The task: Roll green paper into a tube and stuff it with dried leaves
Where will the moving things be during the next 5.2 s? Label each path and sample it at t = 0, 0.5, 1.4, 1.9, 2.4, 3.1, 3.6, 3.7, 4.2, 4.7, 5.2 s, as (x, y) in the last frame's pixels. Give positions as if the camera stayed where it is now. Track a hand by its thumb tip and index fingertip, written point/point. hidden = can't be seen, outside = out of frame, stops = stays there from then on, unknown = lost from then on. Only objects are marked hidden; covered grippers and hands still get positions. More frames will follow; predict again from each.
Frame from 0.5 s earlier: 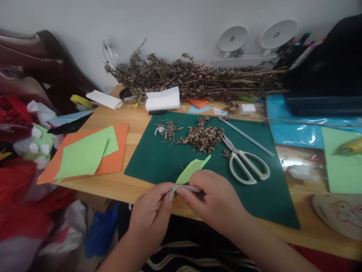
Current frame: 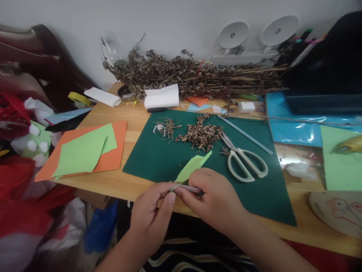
small light green paper piece: (191, 168) (190, 168) (186, 172) (185, 177) (187, 181) (188, 199) (186, 199) (187, 200) (191, 192) (189, 191) (194, 197)
thin white tape roll: (189, 189) hidden hidden hidden hidden (222, 213) (222, 217) (221, 219) (233, 214) (218, 206) (214, 210)
left hand: (169, 195)/(179, 188) (169, 190)/(178, 187) (167, 197)/(176, 198) (164, 199)/(172, 201) (164, 195)/(171, 193) (169, 170)/(170, 174) (168, 166)/(171, 170) (168, 167)/(170, 171) (168, 169)/(169, 171) (170, 172)/(169, 170) (187, 199)/(192, 183)
right hand: (179, 187)/(199, 200) (179, 186)/(195, 196) (176, 186)/(197, 194) (177, 188)/(200, 195) (180, 187)/(203, 193) (179, 187)/(200, 193) (181, 183)/(199, 198) (182, 183)/(199, 199) (186, 184)/(211, 198) (187, 181)/(206, 194) (200, 185)/(203, 183)

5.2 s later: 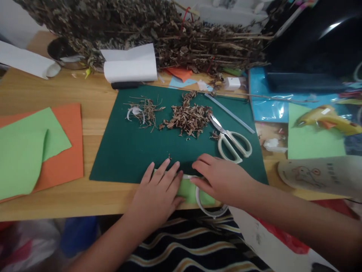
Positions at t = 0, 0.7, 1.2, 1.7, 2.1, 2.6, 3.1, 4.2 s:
small light green paper piece: (188, 191) (187, 191) (189, 191) (191, 191) (185, 188) (181, 187) stops
thin white tape roll: (212, 201) (216, 199) (225, 196) (222, 189) (223, 188) (222, 185) (228, 190) (234, 190)
left hand: (181, 194)/(184, 175) (194, 212)/(185, 175) (193, 214)/(184, 174) (192, 217)/(188, 179) (199, 215)/(196, 179) (206, 218)/(199, 177) (206, 217)/(199, 177) (208, 218)/(210, 182)
right hand: (194, 178)/(196, 173) (225, 217)/(223, 217) (237, 208)/(228, 201) (225, 193)/(218, 188) (225, 191)/(218, 186) (226, 189)/(221, 186) (233, 193)/(232, 193) (241, 193)/(239, 192)

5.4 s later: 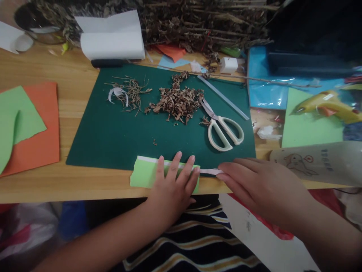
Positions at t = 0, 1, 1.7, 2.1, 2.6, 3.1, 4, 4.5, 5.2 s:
small light green paper piece: (164, 174) (152, 167) (166, 173) (162, 174) stops
thin white tape roll: (219, 172) (210, 163) (221, 146) (220, 149) (221, 155) (221, 156) (217, 157) (214, 156) (214, 152)
white-handled scissors: (219, 123) (219, 123) (219, 123) (218, 123) (223, 115) (266, 242) (214, 209) (208, 206) (200, 207)
left hand: (195, 200)/(200, 169) (191, 176)/(194, 158) (205, 157)/(201, 157) (202, 158)/(201, 159) (201, 161)/(201, 161) (202, 161)/(201, 162) (205, 163)/(201, 164) stops
right hand: (223, 172)/(224, 176) (210, 166)/(212, 164) (251, 124)/(240, 117) (218, 133)/(227, 128) (227, 121)/(233, 123) (269, 251)/(253, 234) (202, 211)/(215, 218) (194, 207)/(203, 209) (187, 206)/(195, 212)

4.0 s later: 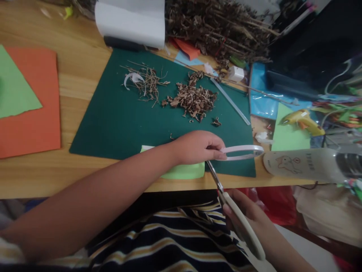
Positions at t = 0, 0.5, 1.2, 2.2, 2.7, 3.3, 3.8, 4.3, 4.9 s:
small light green paper piece: (180, 171) (180, 171) (180, 171) (180, 171) (180, 171) (180, 171) (180, 171) (192, 164) (184, 164)
thin white tape roll: (242, 153) (241, 151) (239, 148) (242, 151) (240, 131) (231, 95) (230, 94) (232, 107) (227, 112)
white-handled scissors: (227, 201) (220, 199) (211, 200) (213, 201) (254, 211) (238, 155) stops
left hand: (225, 158)/(218, 159) (226, 157)/(218, 158) (225, 157)/(218, 157) (227, 157)/(219, 158) (225, 138)/(217, 142) (222, 103)/(213, 113) (229, 109)/(218, 115) (193, 164)/(184, 152) (186, 165)/(177, 149)
right hand: (221, 203)/(227, 209) (211, 199)/(214, 202) (203, 199)/(206, 205) (206, 203)/(210, 208) (247, 215)/(246, 208) (248, 159)/(249, 148) (224, 122)/(227, 128) (228, 116)/(228, 116) (204, 156)/(203, 149)

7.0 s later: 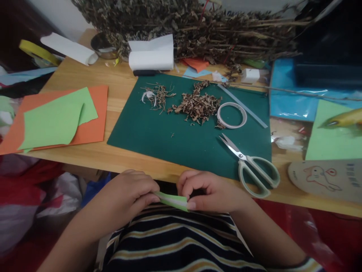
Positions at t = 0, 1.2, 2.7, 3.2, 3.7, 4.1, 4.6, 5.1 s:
small light green paper piece: (171, 201) (171, 163) (158, 188) (159, 183) stops
white-handled scissors: (248, 162) (248, 162) (250, 170) (216, 185) stops
left hand: (158, 194)/(153, 203) (171, 208)/(179, 208) (177, 155)/(169, 165) (177, 154)/(170, 163) (177, 155)/(170, 164) stops
right hand: (186, 208)/(189, 210) (206, 203)/(195, 208) (253, 181)/(258, 184) (218, 198)/(213, 190) (218, 200)/(211, 190) (217, 200)/(210, 188) (217, 195)/(212, 190) (215, 191)/(211, 189)

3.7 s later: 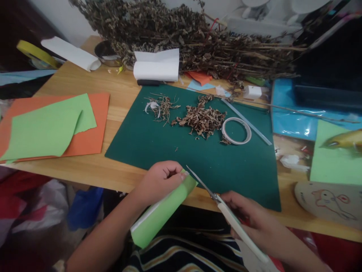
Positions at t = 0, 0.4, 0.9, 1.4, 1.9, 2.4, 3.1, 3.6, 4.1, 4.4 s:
small light green paper piece: (164, 209) (163, 207) (162, 209) (162, 207) (161, 208) (159, 208) (160, 206) (173, 206) (159, 212) (158, 173)
white-handled scissors: (225, 209) (223, 208) (222, 208) (224, 208) (225, 210) (225, 209) (228, 209) (238, 197) (234, 171) (245, 171)
left hand: (184, 173)/(175, 183) (183, 173)/(175, 183) (183, 176)/(175, 184) (184, 176)/(176, 185) (183, 177)/(174, 186) (183, 177)/(173, 186) (183, 175)/(175, 185) (177, 178)/(175, 188) (175, 170)/(171, 180) (143, 143)/(142, 147)
right hand: (228, 226)/(220, 214) (227, 227)/(218, 212) (227, 221)/(220, 213) (225, 217)/(219, 212) (226, 218)/(222, 215) (231, 222)/(222, 215) (235, 220)/(222, 213) (238, 228)/(230, 191) (236, 181)/(233, 168) (247, 179)/(248, 172)

